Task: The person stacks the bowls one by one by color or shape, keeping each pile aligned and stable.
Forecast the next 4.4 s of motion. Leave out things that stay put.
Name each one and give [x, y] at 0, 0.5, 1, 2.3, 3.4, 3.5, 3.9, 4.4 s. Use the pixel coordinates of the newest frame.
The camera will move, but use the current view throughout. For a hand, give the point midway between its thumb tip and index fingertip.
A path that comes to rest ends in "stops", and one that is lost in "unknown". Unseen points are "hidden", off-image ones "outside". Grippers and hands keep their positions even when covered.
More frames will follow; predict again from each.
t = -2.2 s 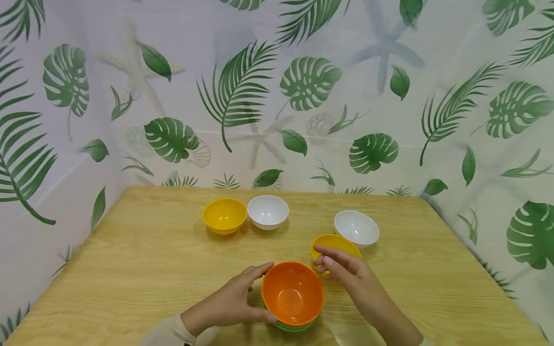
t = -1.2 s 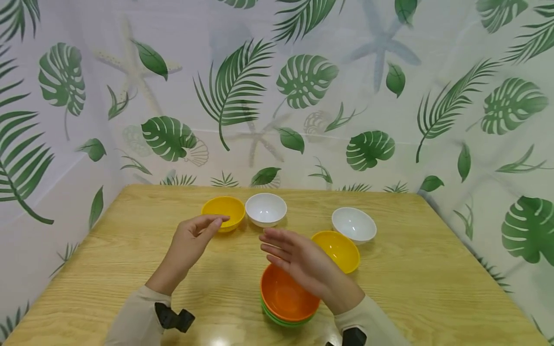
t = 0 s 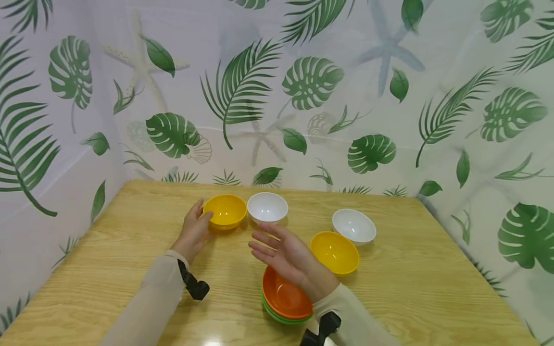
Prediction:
yellow plastic bowl: [225, 211] [225, 212] [224, 214] [238, 215] [254, 219] [256, 220] [261, 222] [270, 230]
left hand: [221, 202] [221, 207] [219, 210] [232, 208] [243, 208] [243, 209] [248, 213] [259, 220]
right hand: [273, 220] [272, 222] [271, 224] [274, 219] [288, 218] [289, 219] [287, 225] [296, 229]

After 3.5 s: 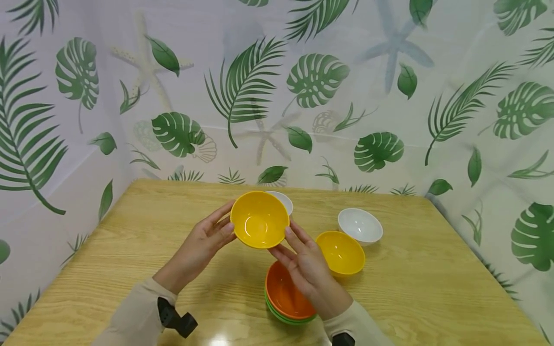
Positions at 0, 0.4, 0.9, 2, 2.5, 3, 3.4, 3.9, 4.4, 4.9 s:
yellow plastic bowl: [260, 219] [264, 222] [274, 230] [300, 262] [299, 275] [297, 284] stops
left hand: [248, 208] [253, 212] [263, 219] [289, 244] [290, 259] [289, 266] [289, 267] [289, 267] [289, 263] [321, 218]
right hand: [294, 218] [291, 225] [300, 229] [325, 255] [322, 268] [319, 276] [319, 276] [320, 275] [321, 273] [341, 247]

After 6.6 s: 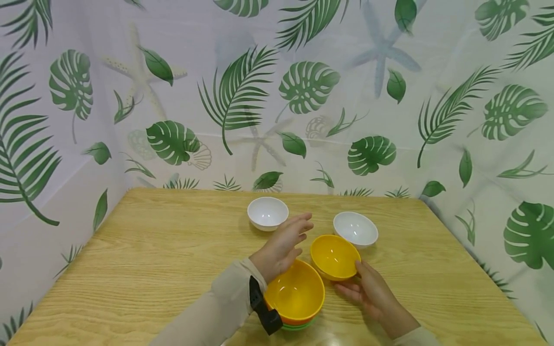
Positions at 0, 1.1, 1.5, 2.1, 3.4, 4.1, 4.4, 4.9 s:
yellow plastic bowl: [335, 258] [341, 252] [342, 247] [337, 245] [334, 244] [331, 239] [326, 238] [321, 239]
right hand: [355, 253] [362, 249] [361, 242] [356, 241] [355, 239] [349, 238] stops

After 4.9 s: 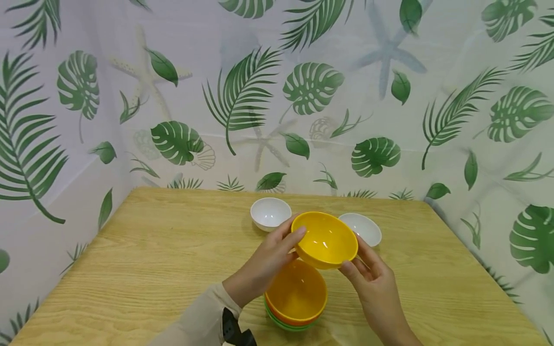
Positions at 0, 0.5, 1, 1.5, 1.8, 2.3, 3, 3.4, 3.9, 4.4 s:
yellow plastic bowl: [324, 240] [318, 240] [309, 242] [302, 250] [299, 256] [299, 268] [297, 282] [297, 287] stops
left hand: [312, 216] [305, 227] [298, 229] [290, 237] [292, 242] [291, 254] [288, 269] stops
right hand: [349, 238] [345, 236] [337, 238] [328, 245] [325, 252] [324, 262] [321, 272] [321, 277] stops

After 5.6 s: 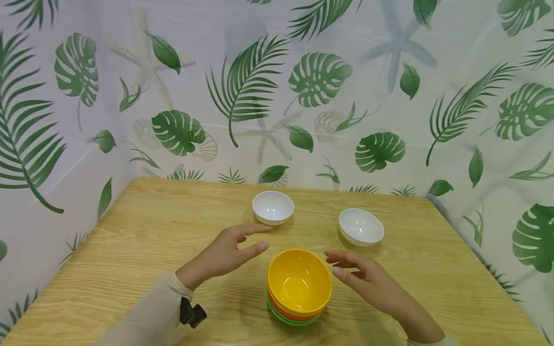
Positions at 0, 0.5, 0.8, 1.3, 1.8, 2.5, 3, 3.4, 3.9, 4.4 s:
white plastic bowl: [273, 208] [273, 208] [273, 208] [273, 208] [273, 207] [273, 207] [272, 208] [273, 210] [282, 208] [296, 214]
left hand: [280, 231] [274, 194] [266, 184] [264, 191] [267, 201] [266, 203] [266, 205] [267, 208] [276, 204] [288, 207]
right hand: [333, 254] [346, 236] [341, 232] [336, 230] [332, 232] [331, 234] [330, 236] [329, 236] [329, 232] [332, 225]

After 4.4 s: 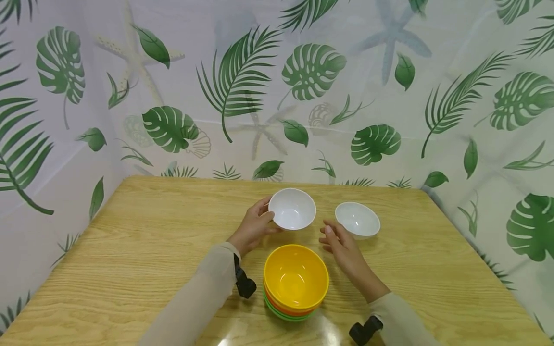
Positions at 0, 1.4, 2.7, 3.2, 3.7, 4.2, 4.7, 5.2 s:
white plastic bowl: [292, 210] [307, 215] [309, 212] [312, 211] [312, 216] [309, 234] [306, 247] [303, 258]
left hand: [284, 202] [297, 205] [295, 206] [298, 204] [298, 206] [298, 221] [296, 232] [294, 243]
right hand: [328, 219] [332, 213] [330, 214] [331, 214] [332, 217] [331, 232] [329, 242] [325, 252]

